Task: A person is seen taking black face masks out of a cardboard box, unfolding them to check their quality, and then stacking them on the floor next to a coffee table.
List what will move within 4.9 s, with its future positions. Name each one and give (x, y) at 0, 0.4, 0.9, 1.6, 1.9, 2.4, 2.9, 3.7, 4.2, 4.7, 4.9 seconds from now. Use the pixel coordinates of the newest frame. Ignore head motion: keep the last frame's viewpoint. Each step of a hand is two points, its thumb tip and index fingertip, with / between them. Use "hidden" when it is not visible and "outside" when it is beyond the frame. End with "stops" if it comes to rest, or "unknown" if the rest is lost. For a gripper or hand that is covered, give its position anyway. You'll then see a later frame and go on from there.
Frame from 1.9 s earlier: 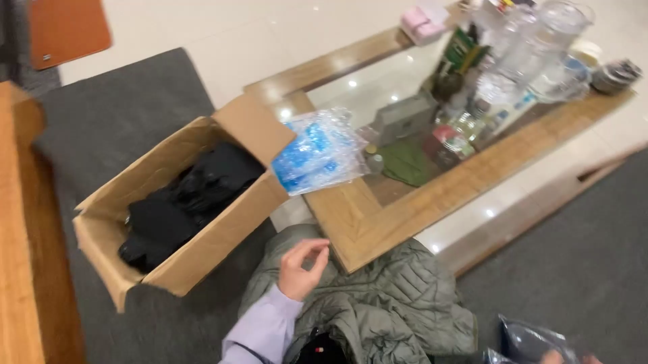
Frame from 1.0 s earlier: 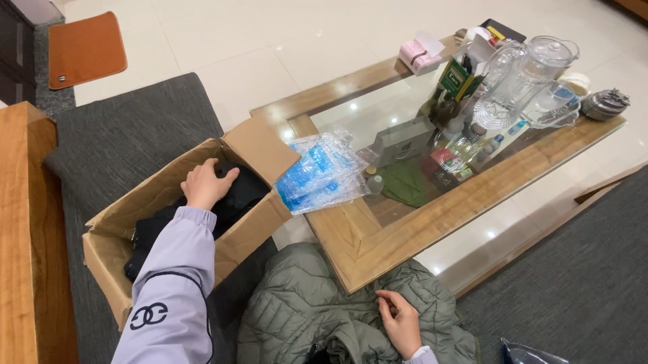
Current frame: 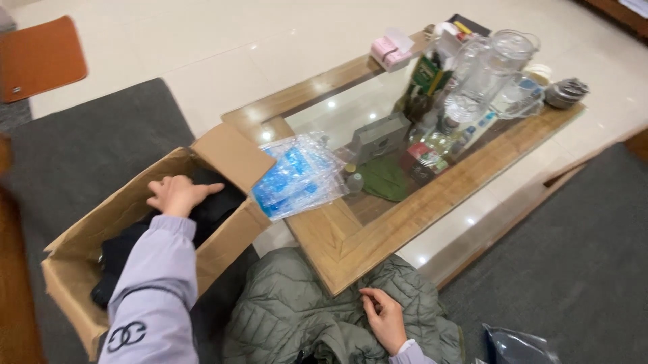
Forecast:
stack of black face masks: (208, 197) (214, 199) (204, 199) (358, 260) (354, 258) (353, 259) (355, 251) (350, 249) (334, 259) stops
left hand: (219, 185)/(189, 193) (210, 190)/(188, 201) (181, 202)/(145, 183) (342, 269)/(347, 244) (335, 270)/(349, 241) (333, 270)/(345, 245) (340, 273)/(328, 247) (335, 275)/(336, 264) (324, 266)/(329, 255) (321, 264)/(321, 269) (322, 266)/(325, 268)
right hand: (365, 301)/(361, 294) (366, 302)/(361, 295) (371, 300)/(364, 292) (353, 274)/(355, 251) (351, 275)/(354, 251) (349, 276)/(352, 250) (350, 267)/(355, 246) (347, 267)/(352, 246) (339, 272)/(354, 245) (344, 269)/(357, 242) (345, 271)/(348, 260)

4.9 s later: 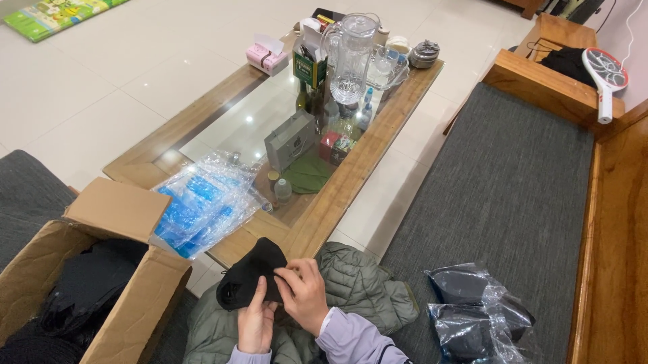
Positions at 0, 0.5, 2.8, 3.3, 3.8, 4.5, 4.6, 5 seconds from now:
stack of black face masks: (251, 276) (247, 284) (223, 301) (223, 301) (224, 299) (234, 287) stops
black face mask: hidden (270, 259) (280, 243) stops
left hand: (262, 283)/(266, 284) (265, 287)/(263, 278) (230, 312)/(232, 296) (230, 312)/(239, 297) (230, 311)/(238, 298) (246, 299)/(238, 279) (246, 299)/(239, 281) (246, 300)/(245, 286)
right hand: (278, 279)/(276, 268) (285, 268)/(286, 261) (333, 321)/(330, 319) (396, 332)/(393, 333) outside (265, 287)/(261, 265) (263, 289)/(261, 263) (261, 294)/(259, 265)

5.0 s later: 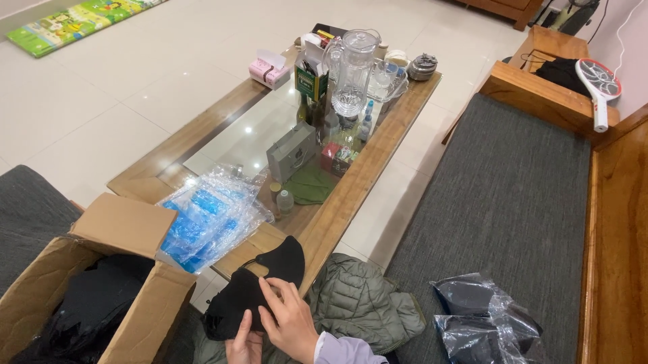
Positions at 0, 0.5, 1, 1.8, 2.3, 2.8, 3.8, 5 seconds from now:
stack of black face masks: (235, 305) (234, 305) (233, 305) (231, 308) (230, 310) (219, 313) (226, 313) (231, 310)
black face mask: hidden hidden hidden (248, 289) (245, 294) (265, 270) (277, 265) (280, 260)
left hand: (247, 315)/(246, 301) (246, 314)/(242, 299) (246, 315)/(238, 296) (247, 314)/(239, 298) (251, 317)/(241, 297) (223, 324)/(230, 305) (232, 323)/(238, 307) (239, 321)/(239, 304)
right hand: (263, 310)/(261, 281) (261, 310)/(260, 279) (260, 310)/(257, 283) (259, 313)/(258, 302) (265, 305)/(264, 296) (287, 275)/(289, 269) (292, 272)/(300, 251) (263, 302)/(258, 293)

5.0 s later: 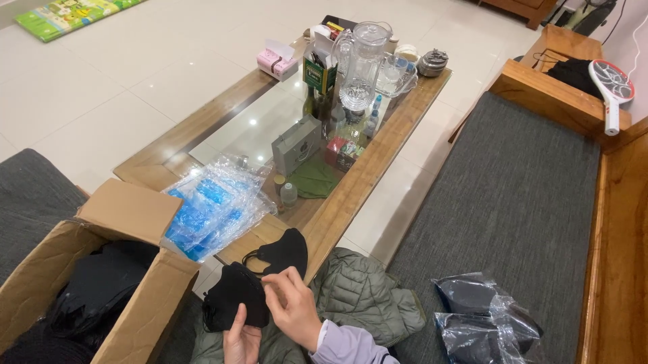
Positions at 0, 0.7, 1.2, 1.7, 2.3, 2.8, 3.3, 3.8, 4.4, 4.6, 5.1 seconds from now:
left hand: (242, 309)/(243, 292) (249, 309)/(239, 290) (254, 310)/(245, 290) (257, 311)/(246, 290) (256, 310)/(245, 290) (257, 310)/(244, 290) (253, 308)/(248, 293) (253, 309)/(244, 291) (262, 311)/(248, 289) (262, 311)/(250, 291) (257, 309)/(251, 294)
right hand: (269, 292)/(264, 282) (264, 294)/(262, 272) (260, 292)/(263, 264) (261, 291)/(258, 267) (261, 291)/(259, 265) (261, 291)/(257, 266) (259, 301)/(261, 293) (263, 300)/(263, 292) (264, 288)/(260, 263) (261, 287)/(255, 263) (260, 299)/(256, 290)

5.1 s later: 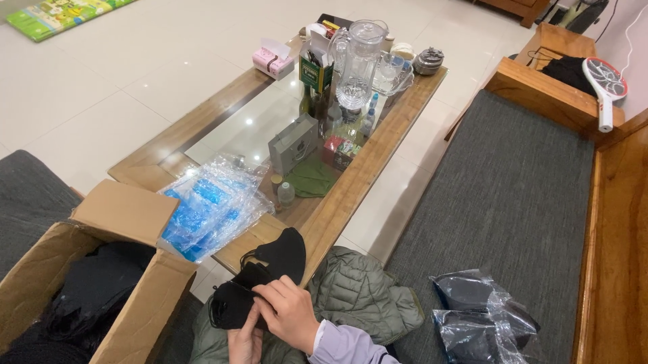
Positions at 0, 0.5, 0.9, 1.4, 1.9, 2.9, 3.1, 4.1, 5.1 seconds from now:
black face mask: hidden hidden hidden hidden hidden (262, 255) (283, 249) stops
left hand: (255, 309)/(249, 295) (253, 311)/(252, 299) (260, 310)/(259, 302) (262, 308)/(257, 295) (259, 311)/(260, 303) (229, 312)/(237, 295) (237, 309)/(241, 293) (257, 313)/(249, 294) (259, 313)/(257, 301)
right hand: (259, 299)/(254, 290) (264, 304)/(266, 300) (269, 296)/(271, 277) (265, 295)/(263, 269) (264, 294)/(259, 269) (284, 267)/(285, 261) (298, 260)/(302, 255) (268, 279)/(266, 261) (261, 293)/(259, 288)

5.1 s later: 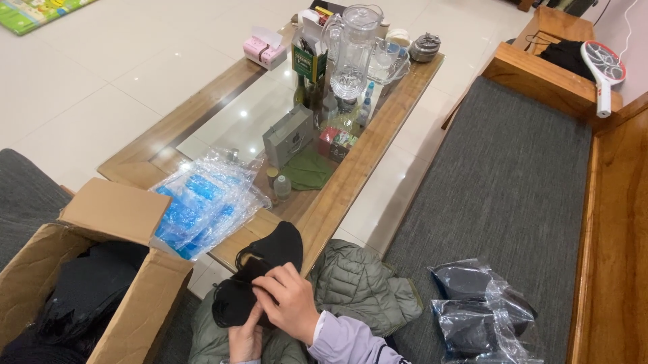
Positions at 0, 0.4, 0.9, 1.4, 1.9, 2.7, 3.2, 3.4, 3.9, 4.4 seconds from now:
stack of black face masks: (236, 301) (232, 298) (221, 297) (226, 299) (229, 296) (242, 296) (249, 300) (248, 300) (234, 299) (225, 301)
black face mask: (253, 275) (246, 280) (278, 248) (276, 249) (280, 249) (280, 244) (280, 244) (280, 244) (280, 244) hidden
black face mask: hidden hidden hidden hidden hidden hidden hidden (258, 285) (246, 283) (270, 245)
left hand: (257, 308)/(254, 296) (251, 306)/(243, 288) (227, 309)/(234, 293) (233, 310)/(239, 296) (236, 309)/(241, 294) (254, 309)/(240, 286) (268, 311)/(254, 288) (267, 311)/(256, 289) (250, 305)/(241, 286) (227, 309)/(235, 294)
right hand: (257, 289)/(256, 284) (263, 296)/(260, 290) (294, 260)/(295, 256) (291, 262)/(295, 252) (298, 261)/(302, 246) (285, 265)/(281, 256) (265, 279)/(260, 262) (263, 281)/(262, 270) (262, 297)/(260, 290) (290, 260)/(290, 253)

